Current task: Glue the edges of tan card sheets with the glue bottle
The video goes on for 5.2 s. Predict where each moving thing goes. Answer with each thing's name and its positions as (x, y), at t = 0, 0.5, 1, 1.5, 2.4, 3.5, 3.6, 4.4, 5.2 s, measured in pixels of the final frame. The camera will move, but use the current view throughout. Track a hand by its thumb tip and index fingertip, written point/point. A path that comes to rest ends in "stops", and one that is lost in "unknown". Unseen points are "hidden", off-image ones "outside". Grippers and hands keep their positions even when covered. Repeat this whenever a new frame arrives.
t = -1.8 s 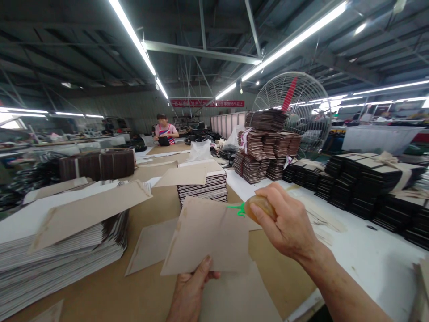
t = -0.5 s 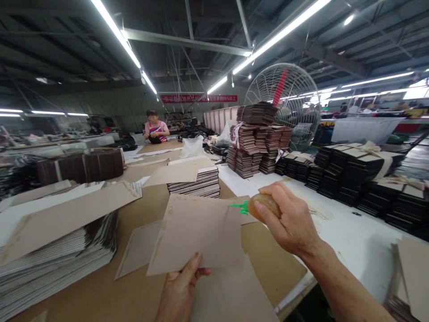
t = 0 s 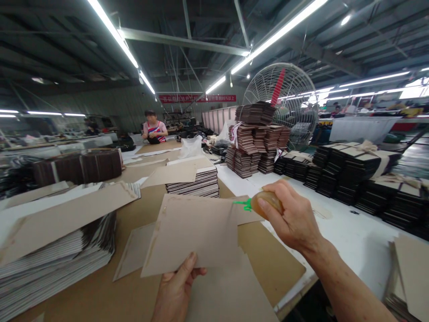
glue bottle with green nozzle: (265, 204) (267, 209) (266, 209) (265, 227) (266, 234) (263, 253) (262, 261) (260, 257) (261, 218)
left hand: (197, 255)/(194, 252) (194, 254)/(193, 251) (192, 254)/(190, 253) (190, 251)/(188, 249) (189, 250)/(187, 253) (186, 249)/(184, 249) (187, 249)/(184, 250) (186, 248)/(183, 248) (189, 251)/(186, 254)
right hand: (263, 200)/(262, 194) (265, 207)/(263, 201) (265, 208)/(263, 201) (263, 224)/(261, 215) (264, 236)/(261, 224) (263, 263)/(257, 245) (263, 263)/(256, 246) (258, 259)/(252, 243) (260, 221)/(258, 208)

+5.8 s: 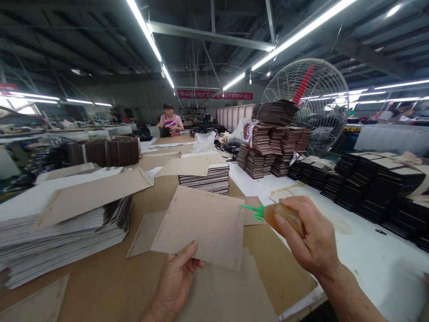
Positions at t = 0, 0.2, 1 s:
glue bottle with green nozzle: (280, 217) (276, 215) (335, 289)
tan card sheet: (202, 227) (200, 227) (185, 216)
left hand: (197, 243)/(195, 247) (197, 243)/(196, 246) (188, 235)/(186, 240)
right hand: (279, 215)/(280, 202) (278, 216)/(277, 205) (349, 286)/(333, 272)

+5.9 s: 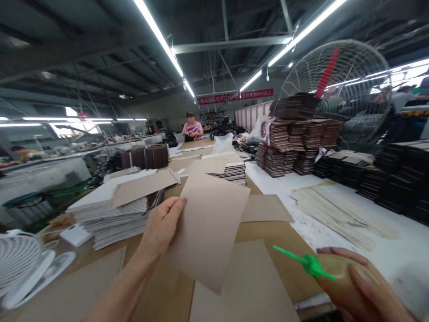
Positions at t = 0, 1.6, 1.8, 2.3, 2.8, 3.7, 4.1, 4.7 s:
glue bottle with green nozzle: hidden (319, 278) (287, 262) (270, 259) (276, 257) (286, 251) (299, 239) (313, 226)
tan card sheet: (206, 225) (246, 224) (255, 227) (256, 223) (259, 222) (261, 230) (268, 246) (273, 246)
left hand: (187, 200)/(187, 212) (235, 236)/(239, 239) (255, 250)/(262, 254) (256, 250)/(267, 255) (261, 252)/(272, 258) (263, 253)/(270, 259) (264, 257)/(269, 257) (267, 260)/(273, 264)

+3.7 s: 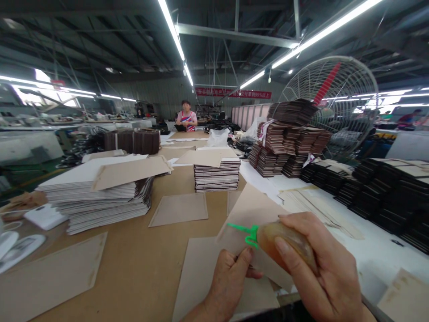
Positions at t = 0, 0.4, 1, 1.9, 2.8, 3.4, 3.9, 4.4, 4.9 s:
glue bottle with green nozzle: (284, 243) (297, 234) (311, 222) (320, 216) (338, 224) (350, 231) (359, 239) (367, 243) (370, 247)
tan card sheet: (253, 224) (259, 239) (263, 239) (264, 241) (265, 240) (265, 237) (261, 233) (256, 231) (257, 231)
left hand: (255, 245)/(259, 251) (256, 249)/(258, 250) (258, 252)/(261, 255) (258, 254)/(255, 258) (261, 256)/(260, 259) (263, 255)/(259, 254) (260, 253)/(257, 254) (256, 251)/(254, 254) (259, 251)/(254, 250)
right hand: (285, 241)/(282, 224) (297, 231)/(295, 215) (312, 221)/(314, 204) (320, 215)/(325, 199) (333, 219)/(336, 205) (349, 226)/(349, 215) (361, 236)/(360, 224) (366, 238)/(367, 227) (368, 241)/(372, 230)

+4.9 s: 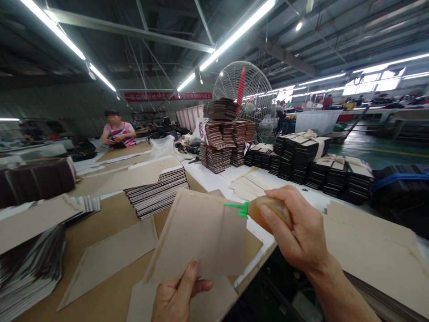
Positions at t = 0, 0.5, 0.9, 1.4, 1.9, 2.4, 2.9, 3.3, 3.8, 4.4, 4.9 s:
glue bottle with green nozzle: (267, 212) (271, 213) (275, 212) (280, 218) (278, 220) (275, 229) (274, 235) (272, 232) (268, 255) (262, 260) (261, 260)
tan card sheet: (199, 236) (194, 235) (191, 234) (188, 233) (185, 235) (185, 233) (182, 230) (181, 229) (180, 226) (177, 225) (176, 224)
left hand: (199, 260)/(201, 257) (193, 261)/(194, 259) (193, 258)/(192, 257) (188, 258)/(185, 259) (182, 259)/(177, 257) (180, 257)/(176, 255) (175, 255)/(173, 252) (174, 253)/(171, 252) (172, 250)/(168, 249) (170, 248)/(165, 247) (169, 247)/(165, 249)
right hand: (265, 208)/(266, 198) (272, 210)/(272, 200) (276, 210)/(276, 201) (278, 212)/(277, 204) (277, 217)/(275, 208) (273, 224)/(269, 214) (274, 236)/(271, 222) (273, 232)/(270, 218) (269, 256)/(261, 242) (263, 262)/(255, 244) (263, 264)/(254, 245)

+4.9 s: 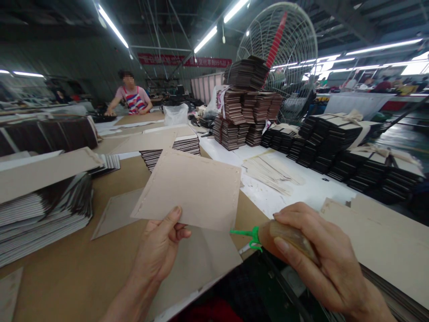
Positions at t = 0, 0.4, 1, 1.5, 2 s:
glue bottle with green nozzle: (285, 240) (298, 203) (297, 202) (301, 191) (316, 249)
tan card sheet: (191, 190) (194, 196) (194, 197) (195, 201) (174, 191)
left hand: (185, 209)/(180, 210) (186, 215)/(182, 216) (187, 216)/(179, 223) (189, 217)/(181, 221) (175, 208)/(169, 201)
right hand: (286, 244)/(279, 224) (299, 203)/(298, 188) (297, 205)/(296, 190) (301, 191)/(301, 178) (321, 249)/(318, 231)

